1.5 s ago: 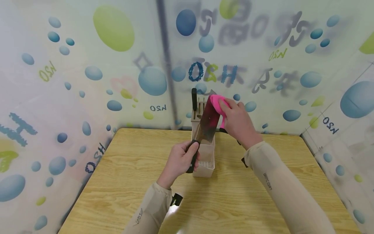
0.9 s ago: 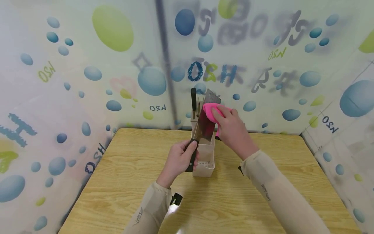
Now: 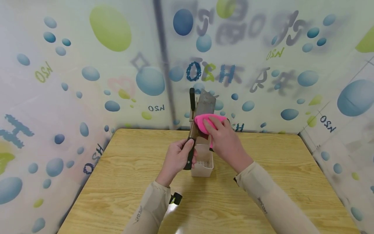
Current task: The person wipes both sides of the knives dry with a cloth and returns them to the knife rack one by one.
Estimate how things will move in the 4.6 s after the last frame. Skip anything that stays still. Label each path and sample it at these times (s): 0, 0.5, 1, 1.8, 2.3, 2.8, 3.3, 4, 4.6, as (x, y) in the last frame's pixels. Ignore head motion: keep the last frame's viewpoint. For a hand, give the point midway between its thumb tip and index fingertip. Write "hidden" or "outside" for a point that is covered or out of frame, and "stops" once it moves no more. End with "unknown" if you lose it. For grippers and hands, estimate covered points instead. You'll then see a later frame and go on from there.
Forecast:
pink cloth with black trim: (209, 124) (208, 127) (208, 130) (210, 125) (212, 118) (213, 109) (215, 103) (213, 106) (209, 116)
right hand: (205, 128) (205, 132) (205, 136) (208, 131) (212, 122) (213, 112) (214, 105) (208, 111) (205, 121)

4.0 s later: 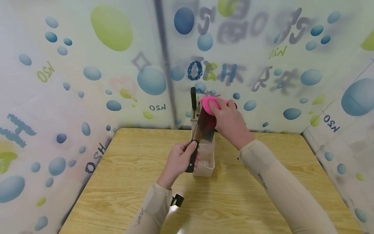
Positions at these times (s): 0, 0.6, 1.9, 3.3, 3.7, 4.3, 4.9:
pink cloth with black trim: (214, 105) (211, 116) (208, 128) (211, 122) (212, 118) (216, 110) (214, 119)
right hand: (209, 111) (206, 120) (204, 135) (208, 127) (210, 122) (214, 114) (211, 122)

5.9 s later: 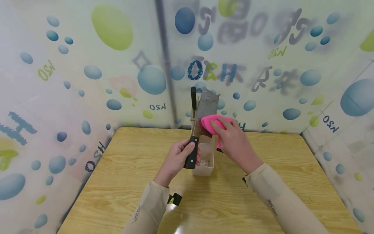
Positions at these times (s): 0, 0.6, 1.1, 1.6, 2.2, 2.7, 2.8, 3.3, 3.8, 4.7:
pink cloth with black trim: (214, 124) (218, 112) (221, 103) (216, 105) (210, 117) (207, 122) (207, 122) (207, 126) (205, 130) (209, 121)
left hand: (195, 145) (194, 151) (196, 154) (197, 152) (196, 149) (195, 146) (195, 145) (196, 142) (197, 143) (198, 149)
right hand: (213, 129) (217, 115) (221, 105) (214, 110) (206, 122) (203, 129) (202, 130) (201, 137) (201, 140) (205, 130)

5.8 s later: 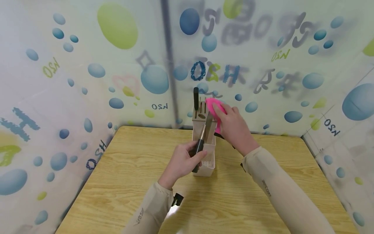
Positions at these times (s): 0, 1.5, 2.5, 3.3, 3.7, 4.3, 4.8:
black-handled cleaver: (205, 132) (206, 129) (204, 126) (198, 142) (203, 127) (207, 129) (208, 130)
pink cloth with black trim: (216, 111) (215, 123) (211, 135) (213, 129) (216, 124) (223, 117) (229, 113)
left hand: (203, 152) (202, 149) (202, 144) (201, 144) (200, 144) (203, 147) (203, 148)
right hand: (213, 113) (213, 121) (207, 133) (205, 139) (208, 133) (216, 124) (224, 119)

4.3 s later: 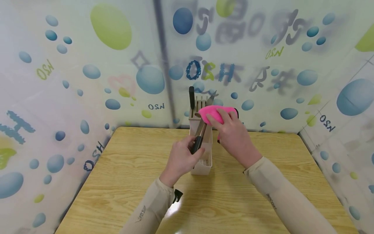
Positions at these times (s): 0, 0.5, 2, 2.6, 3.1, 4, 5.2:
black-handled cleaver: (203, 128) (204, 129) (200, 123) (200, 121) (201, 118) (204, 111) (203, 105)
pink cloth with black trim: (217, 115) (223, 111) (239, 134) (237, 145) (239, 150) (247, 157) (247, 157)
left hand: (199, 146) (199, 147) (193, 142) (193, 139) (191, 134) (196, 120) (203, 99)
right hand: (211, 123) (219, 117) (236, 138) (235, 146) (234, 149) (213, 139) (204, 143)

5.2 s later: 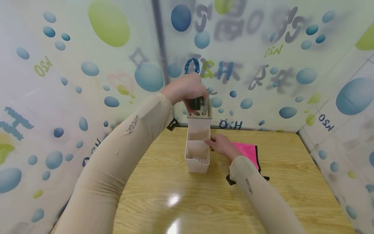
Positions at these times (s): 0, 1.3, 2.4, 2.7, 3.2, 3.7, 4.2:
black-handled cleaver: (200, 103) (200, 103) (202, 101) (203, 100) (207, 97) (208, 92) (206, 92)
left hand: (200, 97) (200, 101) (199, 90) (200, 88) (205, 85) (205, 82) (205, 79)

